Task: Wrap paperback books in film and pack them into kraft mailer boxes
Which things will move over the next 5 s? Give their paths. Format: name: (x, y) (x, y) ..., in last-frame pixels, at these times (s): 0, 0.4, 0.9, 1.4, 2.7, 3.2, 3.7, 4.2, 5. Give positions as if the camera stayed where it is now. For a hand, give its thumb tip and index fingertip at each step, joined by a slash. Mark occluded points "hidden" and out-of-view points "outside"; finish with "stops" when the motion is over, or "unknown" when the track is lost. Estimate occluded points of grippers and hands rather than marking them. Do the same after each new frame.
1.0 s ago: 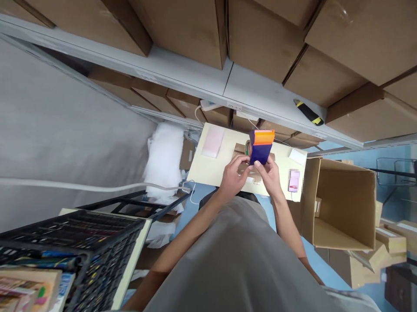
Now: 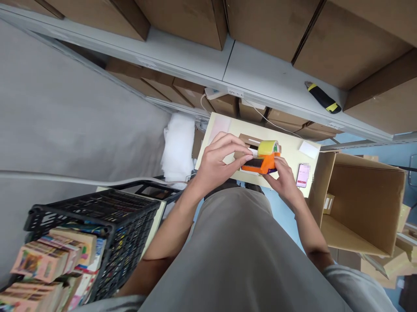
orange and blue tape dispenser: (262, 159) (256, 166) (267, 155) (258, 153) (256, 154) (256, 154) (254, 156) (256, 156) (296, 172)
small kraft mailer box: (251, 145) (251, 145) (251, 145) (251, 145) (238, 145) (241, 146) (242, 152) (254, 157) (265, 163)
left hand: (255, 158)/(250, 154) (249, 159)/(248, 160) (232, 146)/(231, 149) (233, 147)/(233, 149) (233, 147)/(236, 148) (239, 143)/(237, 143) (238, 149)/(240, 150) stops
right hand: (261, 171)/(261, 166) (256, 179)/(259, 176) (268, 163)/(275, 164) (260, 157)/(265, 159) (255, 158)/(260, 157) (255, 157)/(261, 159) (251, 161)/(260, 164) (252, 161)/(262, 164) (293, 176)/(301, 181)

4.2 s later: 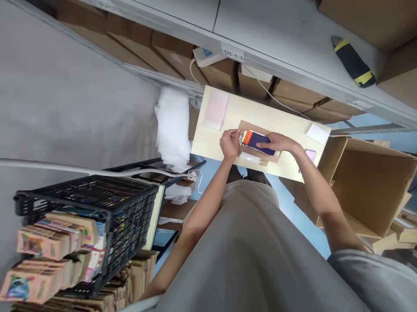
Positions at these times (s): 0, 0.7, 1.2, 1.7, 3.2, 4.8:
orange and blue tape dispenser: (259, 142) (303, 162) (303, 163) hidden (299, 25) (299, 25)
left hand: (238, 130)/(239, 132) (240, 131)/(241, 133) (240, 131)/(241, 134) (239, 132)/(240, 135) (240, 134)/(236, 123) (244, 133)/(239, 131)
right hand: (253, 147)/(265, 151) (301, 167)/(308, 171) (299, 167)/(308, 171) unknown

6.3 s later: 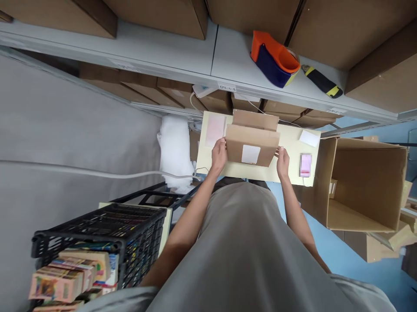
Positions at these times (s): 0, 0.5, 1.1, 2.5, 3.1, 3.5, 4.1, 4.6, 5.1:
pink film-wrapped book: (215, 129) (215, 129) (215, 129) (215, 129) (216, 131) (202, 125) (251, 133) (259, 153) (251, 155)
left hand: (220, 141)/(227, 140) (226, 147)/(225, 144) (241, 166)/(240, 160) (214, 144)/(213, 141) (213, 137)/(211, 134) (206, 132)/(203, 133) (246, 145)/(233, 125) (248, 149)/(257, 145) (243, 153)/(248, 153)
right hand: (282, 147)/(273, 149) (275, 148)/(275, 153) (257, 147)/(261, 135) (244, 145)/(251, 137) (202, 147)/(205, 142) (211, 134)/(227, 126) (260, 144)/(257, 137) (262, 149)/(257, 146) (257, 155)/(252, 155)

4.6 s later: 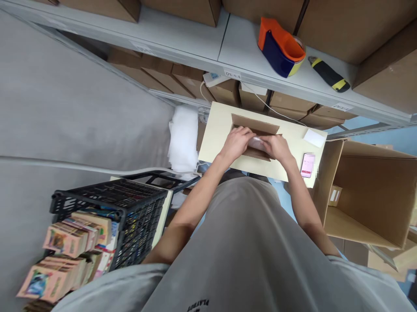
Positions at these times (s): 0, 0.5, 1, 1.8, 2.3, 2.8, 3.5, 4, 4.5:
orange and blue tape dispenser: (281, 48) (281, 48) (281, 48) (281, 48) (281, 48) (281, 48) (278, 45) (254, 64) (220, 125)
small kraft mailer box: (255, 137) (255, 137) (252, 139) (252, 141) (251, 142) (250, 141) (243, 138) stops
pink film-wrapped book: (257, 143) (251, 146) (246, 140) (246, 140) hidden hidden hidden hidden hidden
left hand: (247, 138)/(257, 136) (243, 144)/(249, 146) (241, 151)/(236, 131) (238, 138)/(240, 128) (233, 137)/(233, 132) (233, 137)/(233, 133) (255, 77)/(260, 73) (234, 106)/(234, 101) (211, 143)/(215, 140)
right hand: (262, 141)/(257, 138) (257, 148)/(253, 147) (259, 160)/(270, 144) (266, 151)/(276, 133) (269, 147)/(269, 145) (270, 146)/(268, 145) (277, 63)/(286, 51) (247, 83)/(257, 78) (204, 137)/(213, 130)

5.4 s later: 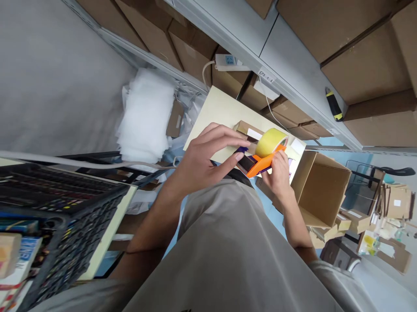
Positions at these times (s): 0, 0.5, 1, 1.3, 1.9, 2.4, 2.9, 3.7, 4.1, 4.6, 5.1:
orange and blue tape dispenser: (262, 154) (275, 159) (282, 162) (281, 164) (281, 165) (281, 159) (274, 152) (267, 148) stops
small kraft mailer box: (250, 133) (250, 133) (250, 133) (250, 133) (250, 133) (250, 133) (250, 133) (250, 133) (250, 133) (250, 139) (256, 141)
left hand: (244, 152)/(251, 147) (250, 167)/(261, 163) (262, 183)/(266, 175) (265, 184)/(265, 176) (277, 179)/(288, 174) (280, 171)/(289, 168) (274, 151)/(272, 151) (221, 129)/(219, 132) (220, 128)/(219, 131) (233, 131)/(231, 130) (240, 131)/(237, 130)
right hand: (262, 163)/(259, 160) (270, 164)/(269, 160) (272, 167)/(275, 163) (274, 168)/(275, 165) (274, 169)/(274, 167) (275, 164)/(276, 161) (274, 161)/(273, 153) (270, 152)/(272, 154) (267, 149)/(271, 152) (266, 148)/(270, 151) (268, 152)/(268, 153)

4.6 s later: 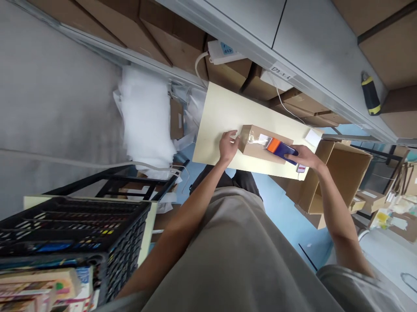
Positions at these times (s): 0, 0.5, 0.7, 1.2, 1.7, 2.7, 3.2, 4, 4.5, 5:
orange and blue tape dispenser: (282, 151) (283, 153) (305, 158) (304, 159) (292, 159) (326, 61) (332, 58) stops
small kraft mailer box: (263, 144) (270, 145) (271, 147) (265, 144) (261, 144) (282, 158) (273, 148) (274, 147) (278, 148) (259, 137)
left hand: (243, 135)/(240, 133) (251, 136)/(248, 134) (250, 135)/(248, 132) (245, 133)/(243, 131) (245, 133)/(240, 131) (294, 114)/(302, 99) (262, 143)/(251, 132) (264, 140)/(250, 132) (249, 139)/(248, 130) (230, 151)/(230, 142)
right hand: (284, 155)/(287, 156) (286, 160)/(285, 158) (307, 167)/(306, 165) (302, 165)/(304, 166) (293, 163)/(291, 162) (331, 80)/(340, 54) (278, 152)/(289, 149) (282, 148)/(288, 147) (291, 154)/(289, 148) (269, 161)/(266, 158)

